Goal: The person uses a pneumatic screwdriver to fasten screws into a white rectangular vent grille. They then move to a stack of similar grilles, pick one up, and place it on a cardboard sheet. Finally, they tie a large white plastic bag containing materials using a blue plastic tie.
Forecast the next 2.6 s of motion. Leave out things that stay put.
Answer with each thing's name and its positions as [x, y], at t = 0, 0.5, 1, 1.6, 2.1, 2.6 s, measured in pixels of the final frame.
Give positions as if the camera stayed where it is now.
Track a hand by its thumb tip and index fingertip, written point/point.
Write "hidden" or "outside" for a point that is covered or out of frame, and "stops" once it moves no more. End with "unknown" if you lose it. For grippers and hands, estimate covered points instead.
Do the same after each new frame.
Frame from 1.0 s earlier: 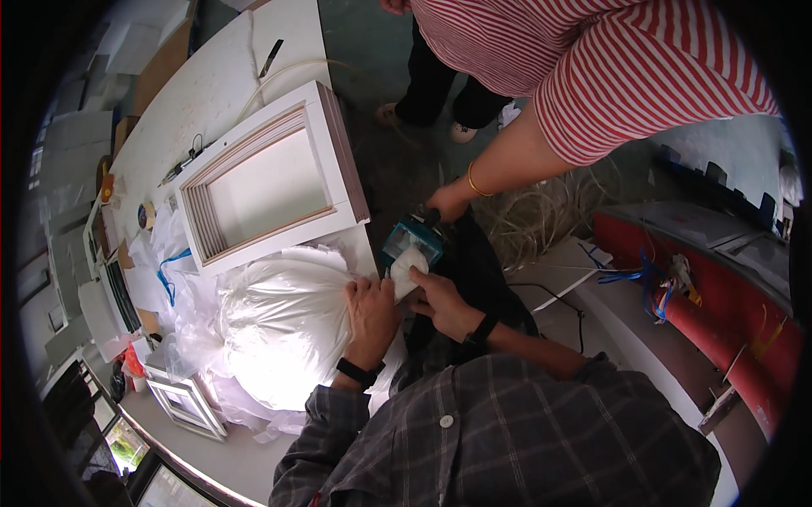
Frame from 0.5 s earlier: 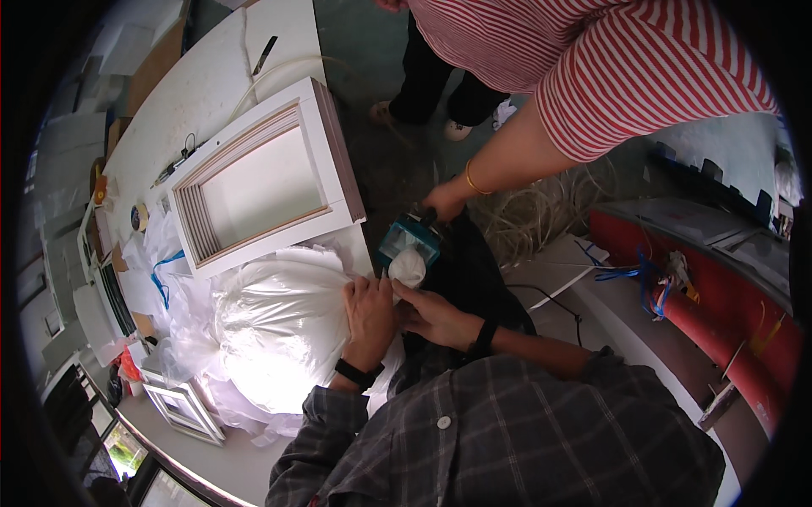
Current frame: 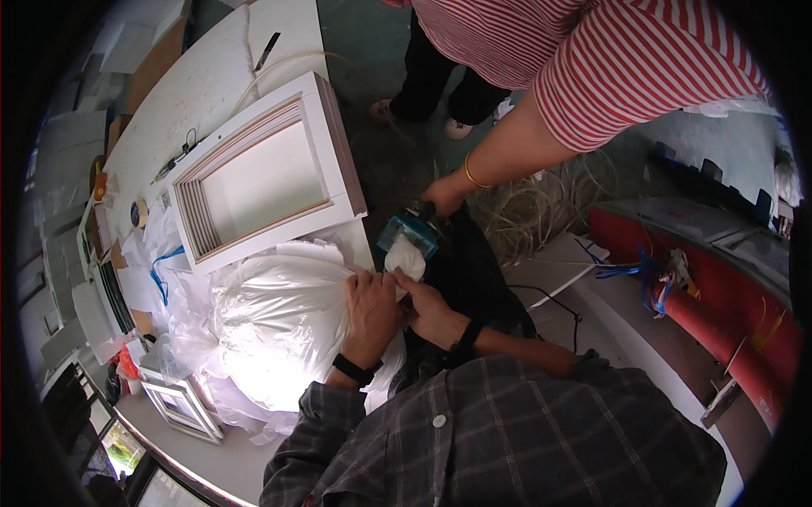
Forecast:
left hand: [401, 296]/[392, 283] [398, 301]/[386, 275] [385, 314]/[365, 277] [379, 300]/[378, 284] [369, 297]/[372, 286] [387, 290]/[378, 278]
right hand: [400, 269]/[391, 275] [401, 267]/[396, 267] [401, 265]/[399, 268] [403, 265]/[401, 269] [399, 268]/[394, 272] [408, 260]/[404, 264]

